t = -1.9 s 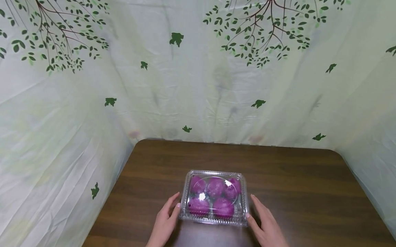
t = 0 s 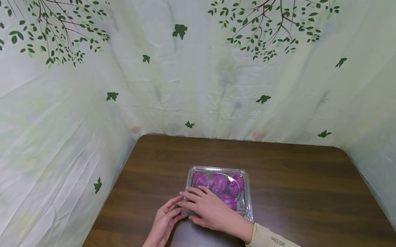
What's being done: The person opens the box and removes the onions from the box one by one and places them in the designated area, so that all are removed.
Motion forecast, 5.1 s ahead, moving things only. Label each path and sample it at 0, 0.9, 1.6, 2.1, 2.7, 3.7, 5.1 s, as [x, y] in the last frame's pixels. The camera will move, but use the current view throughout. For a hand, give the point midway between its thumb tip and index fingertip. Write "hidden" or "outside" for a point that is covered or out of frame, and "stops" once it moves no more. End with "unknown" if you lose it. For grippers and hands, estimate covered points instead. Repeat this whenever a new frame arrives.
left hand: [176, 202] [178, 203] [178, 205] [178, 207] [178, 206] [187, 200] [189, 199]
right hand: [178, 211] [178, 211] [179, 212] [180, 213] [179, 213] [180, 208] [191, 203]

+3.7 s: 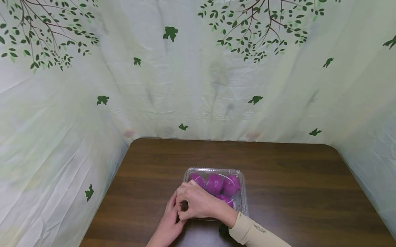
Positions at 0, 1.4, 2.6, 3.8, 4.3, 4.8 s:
right hand: [175, 212] [185, 206] [220, 205] [234, 203] [236, 201] [243, 194]

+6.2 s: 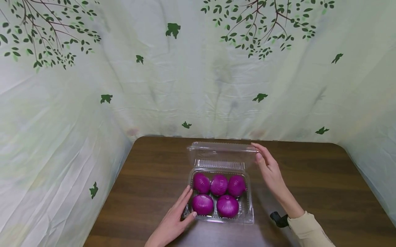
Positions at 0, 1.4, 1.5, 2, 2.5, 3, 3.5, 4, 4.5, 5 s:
right hand: [249, 149] [239, 154] [239, 154] [245, 157] [239, 170] [230, 186] stops

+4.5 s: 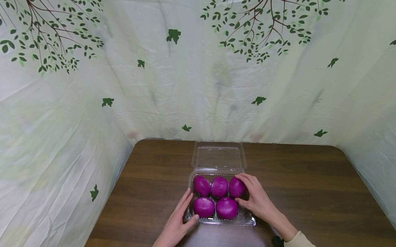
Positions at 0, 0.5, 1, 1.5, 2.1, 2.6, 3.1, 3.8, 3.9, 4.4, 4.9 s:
purple onion: [237, 187] [238, 185] [243, 184] [255, 186] [265, 189] [269, 186] stops
right hand: [229, 188] [230, 186] [236, 184] [246, 185] [256, 187] [260, 182] [262, 180] [254, 183] [250, 185] [232, 199] [222, 205]

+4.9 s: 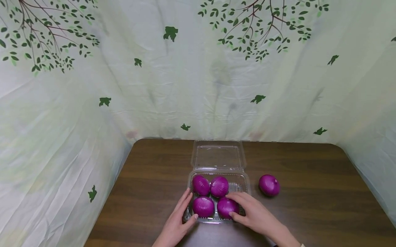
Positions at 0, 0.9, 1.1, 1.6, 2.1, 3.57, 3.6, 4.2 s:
purple onion: [228, 207] [225, 208] [225, 208] [225, 207] [229, 197] [257, 196] [258, 196] [273, 197]
right hand: [222, 205] [215, 207] [215, 206] [218, 204] [225, 194] [253, 195] [254, 195] [269, 196]

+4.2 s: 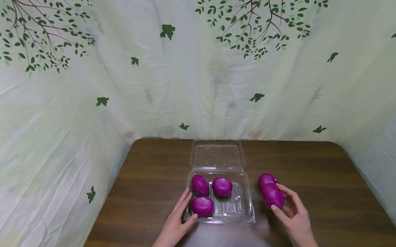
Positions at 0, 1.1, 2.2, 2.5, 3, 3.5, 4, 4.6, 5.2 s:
purple onion: [273, 196] [296, 191] [289, 182] stops
right hand: [269, 195] [287, 188] [285, 182] [279, 183] [256, 185] [233, 190] [217, 186] [214, 184] [211, 192]

